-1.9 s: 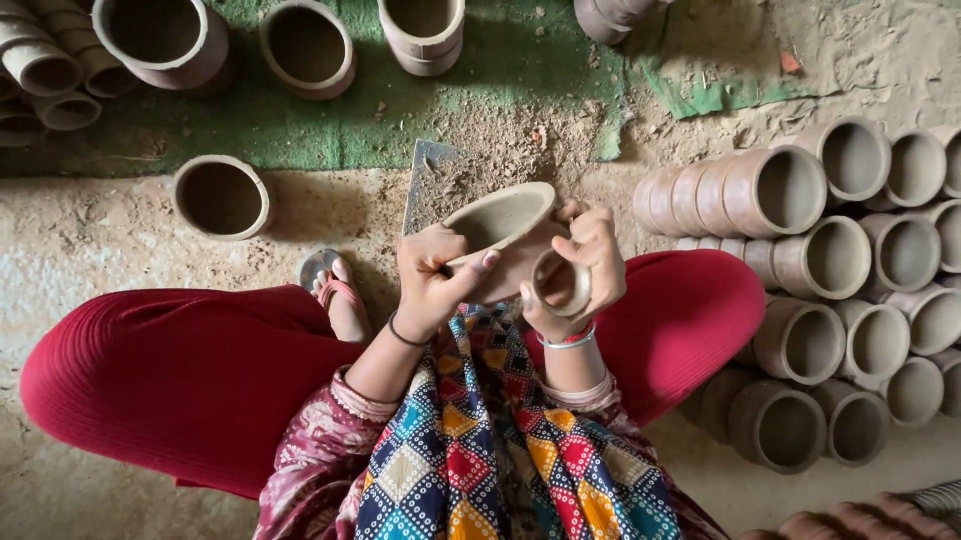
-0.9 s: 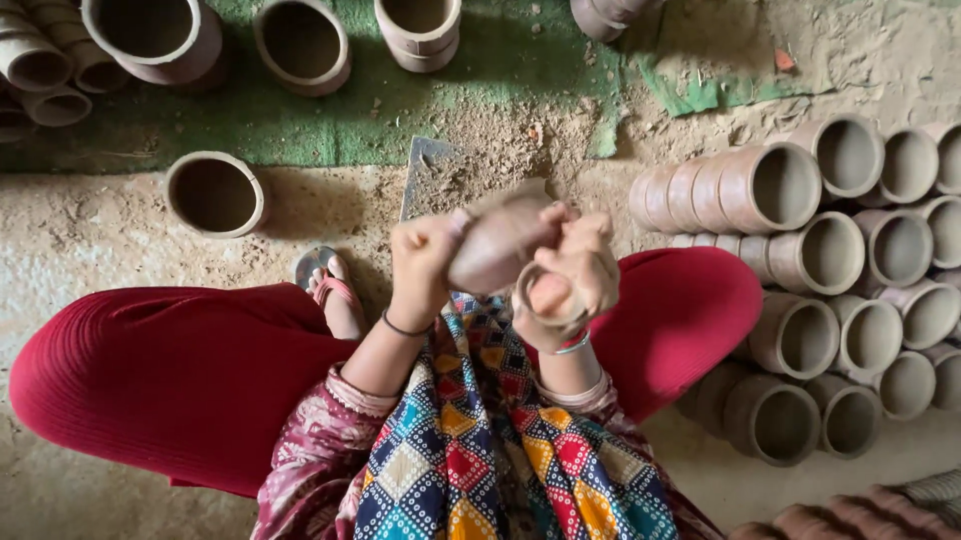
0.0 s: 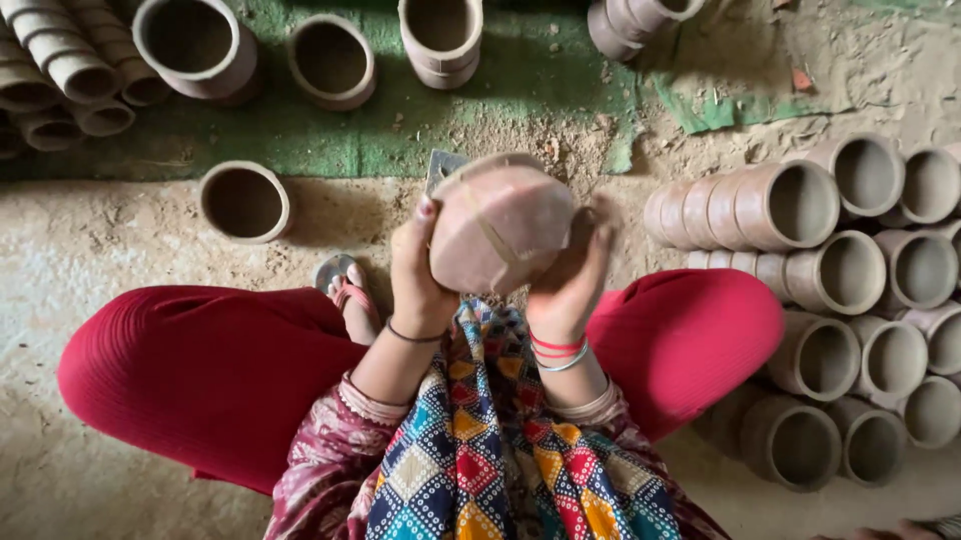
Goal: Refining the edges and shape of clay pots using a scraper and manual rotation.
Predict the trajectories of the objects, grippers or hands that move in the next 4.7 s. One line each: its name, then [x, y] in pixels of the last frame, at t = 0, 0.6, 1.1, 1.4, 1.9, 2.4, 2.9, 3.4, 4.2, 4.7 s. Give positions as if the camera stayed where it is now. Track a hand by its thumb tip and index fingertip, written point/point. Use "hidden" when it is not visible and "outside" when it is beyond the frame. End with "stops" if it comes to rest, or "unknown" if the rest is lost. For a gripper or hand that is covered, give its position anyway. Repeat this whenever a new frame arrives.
shallow unfired clay pot: [500, 225] [521, 236] [505, 237] [512, 251] [497, 244] [497, 237] [497, 230] [505, 230] [476, 208] [481, 203]
metal ring scraper: [558, 262] [567, 253] [535, 265] [557, 296] [530, 303] [519, 291] [521, 278] [519, 281] stops
left hand: [415, 203]/[461, 188] [517, 240]/[498, 265] [500, 235]/[492, 261] [471, 218]/[479, 259] [438, 201]/[462, 240] [437, 198]/[463, 227] [434, 200]/[456, 242] [490, 234]/[484, 257] [445, 247]/[467, 213] [468, 260]/[483, 225]
right hand: [592, 234]/[587, 207] [555, 262]/[584, 210] [506, 275]/[538, 237] [520, 301]/[555, 259] [504, 301]/[527, 259] [490, 293]/[519, 248] [492, 281]/[542, 249] [562, 233]/[562, 181] [490, 290]/[519, 256] [485, 283]/[519, 253]

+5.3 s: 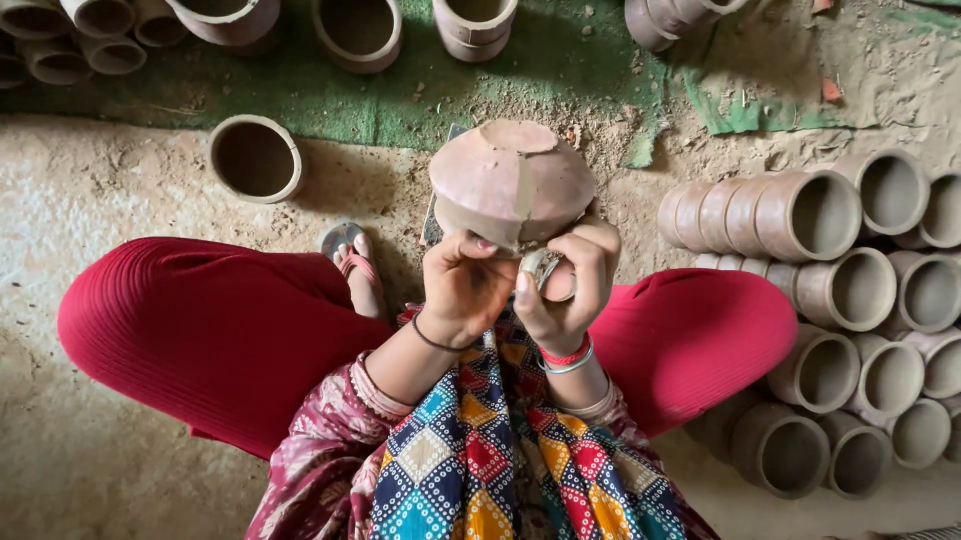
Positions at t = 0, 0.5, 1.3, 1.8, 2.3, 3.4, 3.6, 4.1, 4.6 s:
shallow unfired clay pot: [510, 185] [495, 181] [511, 176] [480, 164] [536, 235] [538, 250] [520, 254] [537, 221] [522, 230]
metal ring scraper: [547, 274] [543, 265] [544, 279] [564, 258] [632, 221] [621, 246] [609, 241] [619, 221] [635, 241]
left hand: [482, 247]/[506, 203] [486, 248]/[494, 229] [480, 244]/[502, 195] [492, 252]/[506, 216] [475, 260]/[527, 188] [525, 324]/[543, 271] [560, 329]/[571, 296] [560, 280]/[580, 204] [492, 261]/[508, 195]
right hand: [519, 273]/[554, 243] [520, 259]/[550, 237] [514, 277]/[552, 250] [559, 255]/[572, 236] [640, 226]/[641, 196] [606, 264]/[609, 223] [599, 255]/[598, 217] [639, 246]/[611, 215] [635, 259]/[632, 220]

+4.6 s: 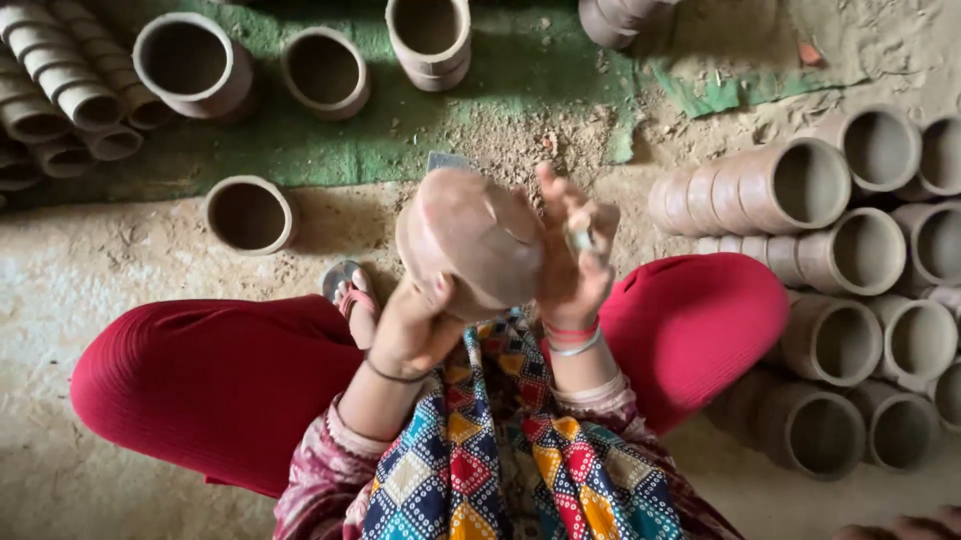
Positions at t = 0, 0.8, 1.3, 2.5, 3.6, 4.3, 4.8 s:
shallow unfired clay pot: [471, 243] [489, 282] [481, 259] [440, 232] [448, 237] [449, 213] [391, 190]
metal ring scraper: [583, 235] [575, 275] [555, 248] [489, 244] [478, 233] [468, 241] [524, 217]
left hand: [438, 278]/[459, 212] [404, 261]/[462, 243] [521, 320]/[528, 289] [358, 210]/[418, 185] [388, 231]/[428, 237] [379, 227]/[416, 229] [321, 221]/[344, 189]
right hand: [586, 254]/[577, 216] [567, 296]/[565, 255] [546, 269]/[546, 231] [460, 288]/[493, 206] [437, 244]/[499, 188] [431, 269]/[478, 208] [491, 238]/[523, 187]

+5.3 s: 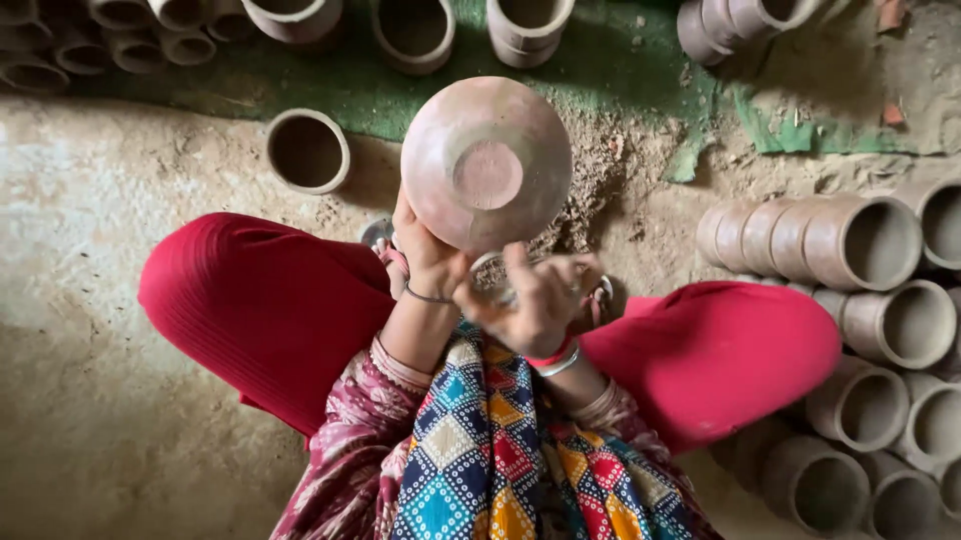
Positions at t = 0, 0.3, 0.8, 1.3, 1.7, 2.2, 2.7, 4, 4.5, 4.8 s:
shallow unfired clay pot: [485, 164] [550, 239] [560, 257] [554, 263] [555, 263] [561, 268] [558, 276] [559, 277] [552, 256] [573, 242]
metal ring scraper: [494, 279] [650, 209] [616, 267] [644, 316] [591, 284] [645, 332] [639, 324] [604, 309] [625, 294] [633, 205]
left hand: [411, 173]/[449, 150] [470, 218]/[484, 240] [534, 273]/[497, 276] [514, 263]/[482, 278] [530, 275]/[489, 278] [519, 268]/[478, 276] [518, 292]/[477, 285] [530, 301]/[480, 292] [538, 279]/[510, 283] [555, 264]/[541, 262]
right hand: [480, 281]/[537, 236] [679, 233]/[659, 186] [584, 284]/[621, 218] [634, 333]/[627, 272] [549, 293]/[599, 236] [637, 369]/[637, 287] [627, 348]/[630, 280] [566, 337]/[615, 269] [605, 306]/[621, 251] [593, 238]/[642, 203]

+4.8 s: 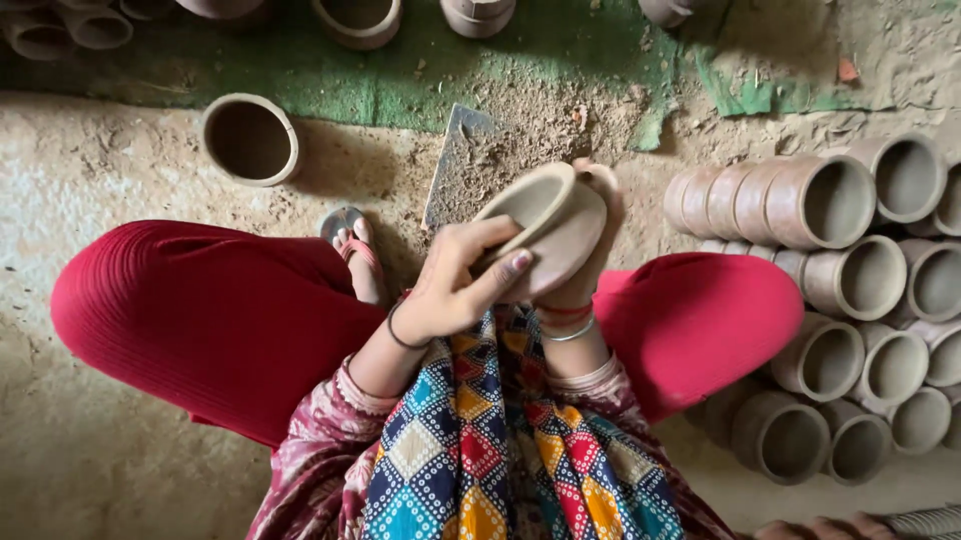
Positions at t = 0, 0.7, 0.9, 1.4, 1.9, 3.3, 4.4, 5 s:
shallow unfired clay pot: [541, 229] [534, 248] [530, 253] [514, 253] [521, 251] [550, 212] [518, 242] [556, 234]
metal ring scraper: [601, 186] [637, 219] [598, 258] [613, 284] [569, 277] hidden [596, 303] hidden
left hand: [522, 256]/[509, 253] [485, 254]/[451, 263] [471, 259]/[443, 263] [463, 263]/[435, 265] [491, 268]/[454, 271] [528, 260]/[541, 209] [463, 231]/[449, 256] [523, 259]/[534, 214]
right hand: [562, 223]/[610, 183] [616, 226]/[640, 193] [589, 289]/[608, 208] [592, 275]/[595, 237] [530, 307]/[578, 233] [541, 215]/[547, 171] [602, 327]/[594, 262] [577, 208]/[531, 176]

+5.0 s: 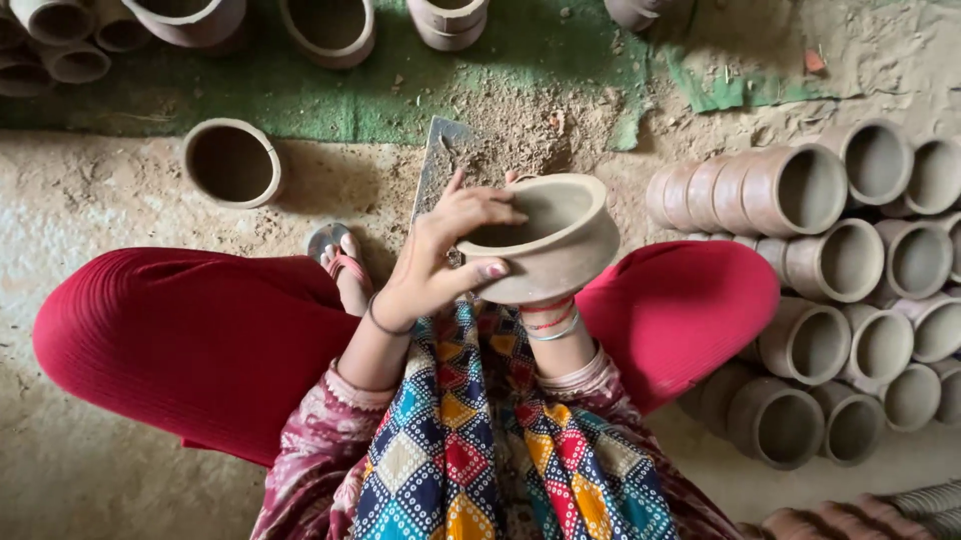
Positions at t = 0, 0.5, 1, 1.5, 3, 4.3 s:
shallow unfired clay pot: [541, 237] [532, 242] [592, 244] [618, 241] [656, 240] [696, 245]
metal ring scraper: hidden hidden [698, 244] [635, 285] [454, 185] [518, 167]
left hand: [506, 261]/[515, 218] [476, 230]/[461, 259] [550, 249]/[528, 256] [592, 257]/[559, 266] [450, 165]/[460, 173] [512, 157]/[533, 140]
right hand: [562, 211]/[516, 183] [591, 209]/[573, 170] [676, 263]/[719, 205] [604, 290]/[658, 241] [638, 249]/[653, 250] [657, 217]/[677, 214]

